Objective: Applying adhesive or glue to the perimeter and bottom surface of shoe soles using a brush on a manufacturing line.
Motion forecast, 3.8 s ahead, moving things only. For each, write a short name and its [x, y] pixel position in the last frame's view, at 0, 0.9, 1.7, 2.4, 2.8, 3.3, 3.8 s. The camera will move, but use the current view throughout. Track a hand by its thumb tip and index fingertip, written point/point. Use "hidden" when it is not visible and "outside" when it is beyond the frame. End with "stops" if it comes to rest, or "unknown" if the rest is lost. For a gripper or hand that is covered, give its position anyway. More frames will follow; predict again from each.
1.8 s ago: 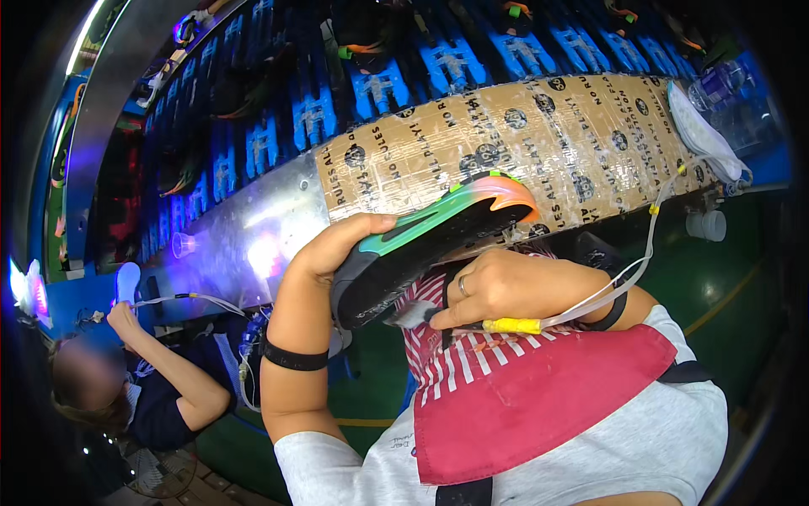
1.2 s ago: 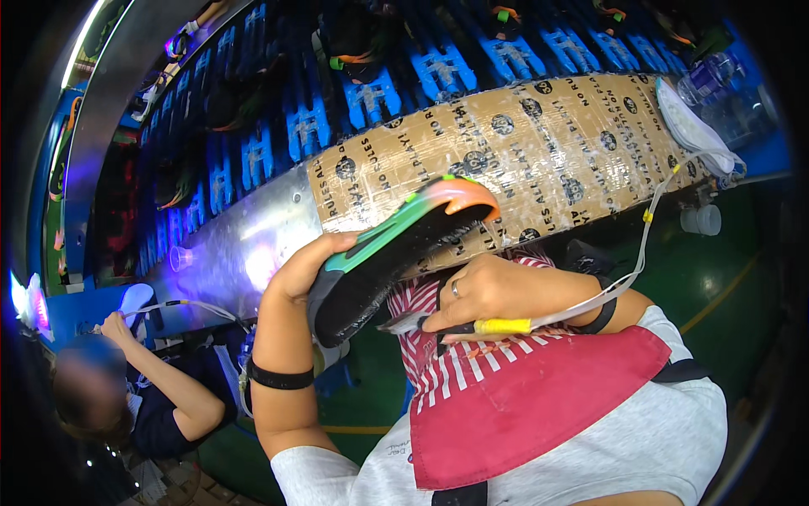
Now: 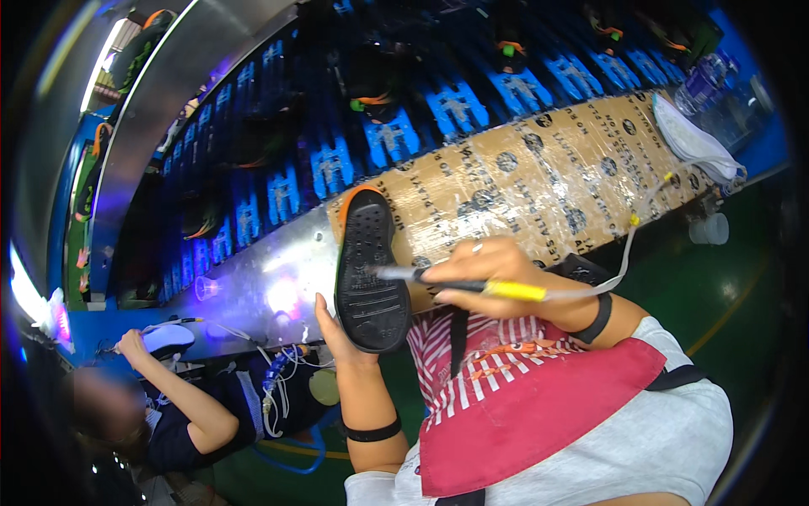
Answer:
glue brush with yellow-taped handle: [455, 283] [634, 264] [667, 293] [673, 293] [673, 297] [671, 301] [666, 298]
black shoe sole with orange heel and green trim: [370, 272] [475, 310] [516, 272] [517, 275] [517, 278] [522, 285] hidden
left hand: [317, 295]/[354, 268] [470, 350]/[425, 331] [482, 327]/[463, 306] [472, 334]/[466, 308] [475, 337]/[469, 312] [481, 341]/[469, 318] unknown
right hand: [446, 298]/[433, 276] [640, 261]/[634, 255] [676, 294]/[670, 284] [682, 293]/[675, 283] [681, 298]/[675, 286] [678, 302]/[673, 291] [671, 301]/[666, 288]

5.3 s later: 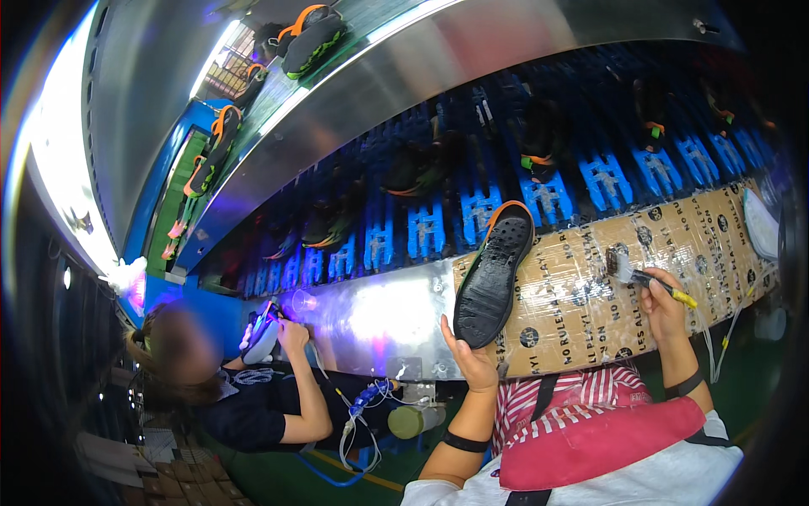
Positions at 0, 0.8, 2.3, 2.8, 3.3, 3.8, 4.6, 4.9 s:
glue brush with yellow-taped handle: [648, 281] [613, 264] [624, 262] [647, 269] [640, 263] [628, 262] [622, 259] [628, 267]
black shoe sole with orange heel and green trim: [493, 276] [455, 282] [145, 300] [175, 241] [181, 237] stops
black shoe sole with orange heel and green trim: hidden hidden [171, 208] [171, 208] [171, 208] [180, 209] [446, 322] [473, 322]
left hand: [458, 340]/[444, 316] [428, 353]/[413, 328] [141, 330]/[146, 345] [171, 259]/[166, 280] [163, 263]/[158, 291] [184, 236]/[182, 240] [446, 381]/[437, 388] [445, 366]/[466, 348]
right hand: [653, 283]/[647, 271] [617, 265]/[609, 255] [630, 258]/[623, 252] [653, 267]/[648, 260] [645, 261]/[639, 258] [635, 261]/[630, 253] [628, 260]/[620, 250] [625, 271]/[620, 257]

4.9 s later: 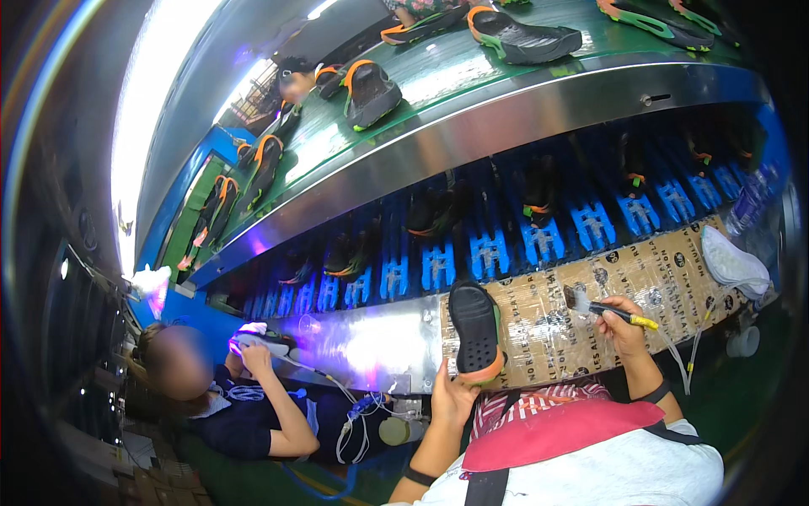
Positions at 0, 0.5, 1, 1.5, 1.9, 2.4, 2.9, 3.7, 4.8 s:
glue brush with yellow-taped handle: [609, 311] [604, 317] [513, 339] [501, 343] [507, 351] [502, 376] [499, 380] [489, 384] [493, 398]
black shoe sole with orange heel and green trim: [475, 331] [477, 334] [481, 336] [484, 332] [481, 330] [465, 319] [448, 317] [443, 319] [417, 320]
left hand: [445, 365]/[464, 354] [465, 348]/[495, 337] [475, 343]/[507, 332] [471, 346]/[504, 332] [467, 346]/[499, 334] [457, 341]/[491, 330] [435, 341]/[475, 322] [437, 346]/[473, 322] [399, 347]/[443, 317]
right hand: [606, 314]/[605, 302] [596, 321]/[592, 308] [503, 341]/[501, 324] [494, 349]/[488, 335] [497, 353]/[493, 339] [493, 378]/[488, 367] [487, 390]/[479, 372] [481, 389]/[473, 374] [486, 409]/[472, 396]

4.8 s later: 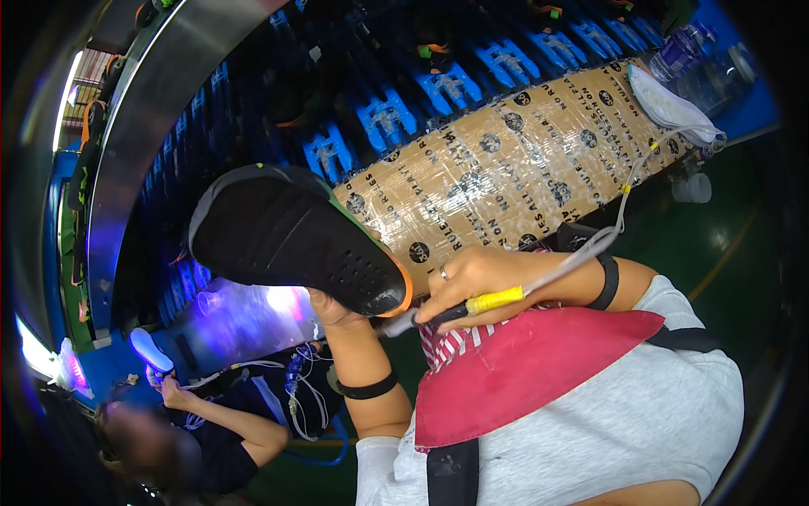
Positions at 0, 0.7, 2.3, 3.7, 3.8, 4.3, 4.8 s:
glue brush with yellow-taped handle: [451, 312] [455, 316] [465, 233] [399, 202] [399, 197] [399, 207] [400, 223]
black shoe sole with orange heel and green trim: [301, 243] [343, 221] [330, 267] hidden hidden hidden hidden
left hand: [297, 289]/[338, 225] [314, 261]/[338, 223] [294, 284]/[313, 247] unknown
right hand: [448, 330]/[423, 320] [450, 323]/[422, 323] [457, 251]/[439, 230] [377, 216]/[368, 197] [380, 210]/[374, 187] [385, 227]/[373, 203] [386, 244]/[374, 216]

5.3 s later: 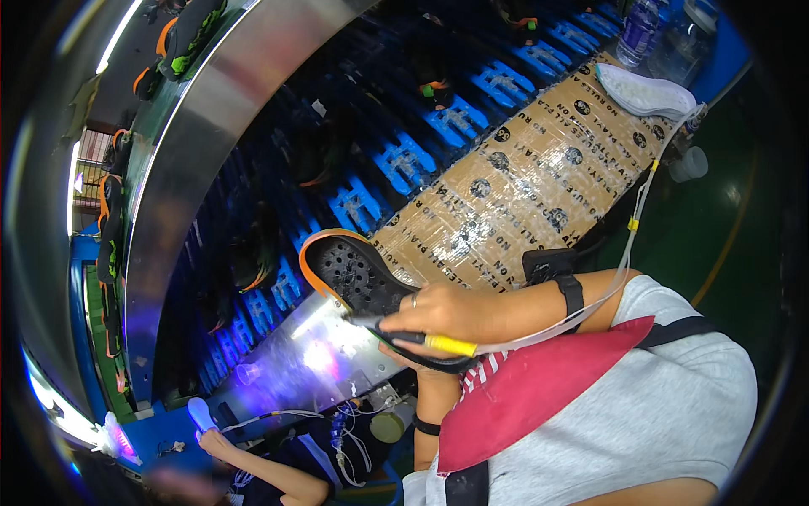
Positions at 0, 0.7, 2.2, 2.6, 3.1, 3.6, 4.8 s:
glue brush with yellow-taped handle: [407, 335] [420, 356] [467, 371] [463, 367] [461, 357] [458, 345] [474, 260]
black shoe sole with orange heel and green trim: hidden [337, 306] [398, 294] [417, 308] [416, 319] [407, 317] [386, 316]
right hand: [404, 339]/[390, 324] [417, 366]/[396, 353] [467, 365]/[438, 380] [471, 362]/[444, 376] [467, 357]/[447, 359] [461, 363]/[441, 352] [454, 267]/[445, 257]

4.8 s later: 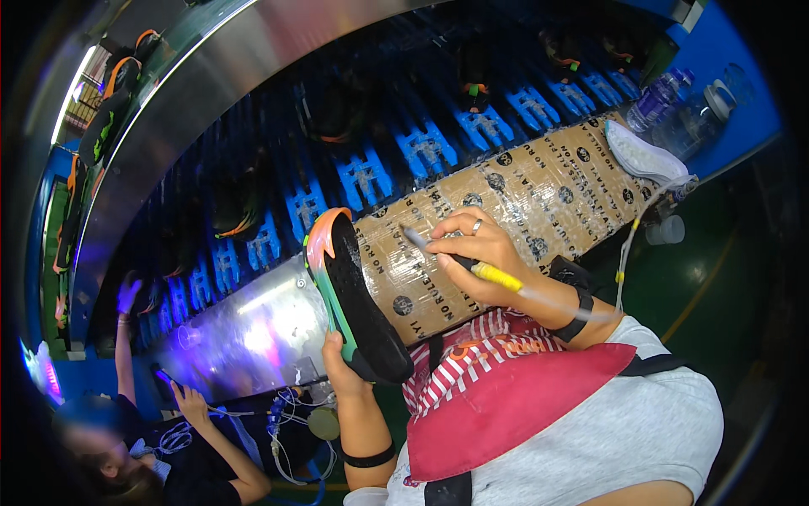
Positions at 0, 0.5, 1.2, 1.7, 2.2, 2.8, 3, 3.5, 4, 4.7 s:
glue brush with yellow-taped handle: [464, 261] [431, 259] [456, 252] [472, 204] [461, 205] [402, 197] [406, 186] [391, 166] [377, 163] [422, 167]
black shoe sole with orange heel and green trim: [355, 301] [367, 300] [341, 311] [304, 315] [231, 353] [55, 358] [49, 334] [61, 279] [56, 266] [56, 266]
black shoe sole with orange heel and green trim: hidden hidden hidden [60, 290] [60, 290] [60, 290] [60, 290] [60, 290] [60, 290] [45, 264]
left hand: [335, 333]/[354, 304] [352, 339]/[364, 309] [307, 345]/[332, 316] [313, 362]/[265, 362] [242, 410]/[211, 398] [67, 389]/[80, 407] [50, 343]/[59, 371] [62, 293]/[66, 304] [53, 303]/[55, 327] [42, 295]/[41, 296]
right hand: [442, 263]/[437, 251] [419, 272]/[375, 257] [435, 255]/[404, 226] [477, 189]/[461, 159] [458, 189]/[444, 157] [395, 185]/[379, 158] [398, 171]/[385, 145] [379, 157]/[375, 133] [366, 154]/[363, 129] [420, 150]/[405, 121]

